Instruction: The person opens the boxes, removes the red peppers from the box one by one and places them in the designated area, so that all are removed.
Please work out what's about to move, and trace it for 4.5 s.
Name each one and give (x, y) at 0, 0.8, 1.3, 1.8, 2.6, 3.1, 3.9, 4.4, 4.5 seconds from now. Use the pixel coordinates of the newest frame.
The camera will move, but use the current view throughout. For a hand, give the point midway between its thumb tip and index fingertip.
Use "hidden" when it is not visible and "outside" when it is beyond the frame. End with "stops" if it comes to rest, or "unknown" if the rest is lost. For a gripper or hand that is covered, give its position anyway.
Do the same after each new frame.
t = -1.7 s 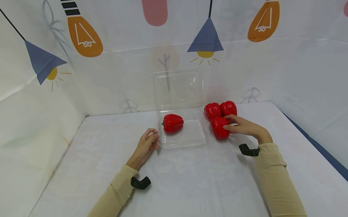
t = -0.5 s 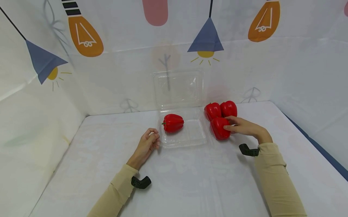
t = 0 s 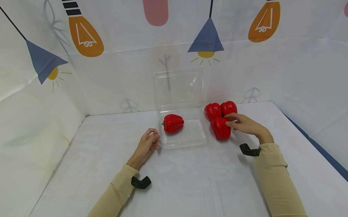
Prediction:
right hand: (228, 122) (219, 115) (207, 120) (198, 123) (186, 124) (177, 123) (171, 124) stops

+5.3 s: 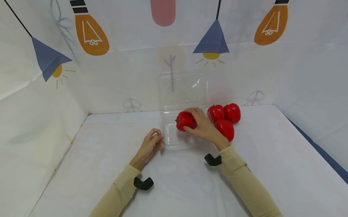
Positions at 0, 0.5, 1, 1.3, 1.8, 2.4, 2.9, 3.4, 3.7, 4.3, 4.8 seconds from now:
red bell pepper: (186, 122) (194, 120) (202, 116) (205, 115) (214, 113) (223, 112) (232, 111) (237, 114) (239, 116) (243, 121) (244, 125)
right hand: (185, 122) (193, 120) (201, 116) (206, 114) (215, 111) (226, 108) (235, 107) (242, 108) (244, 110) (248, 115) (250, 118)

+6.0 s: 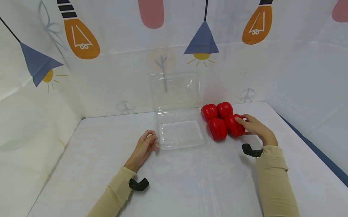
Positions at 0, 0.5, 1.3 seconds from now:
right hand: (239, 119) (240, 118) (242, 110)

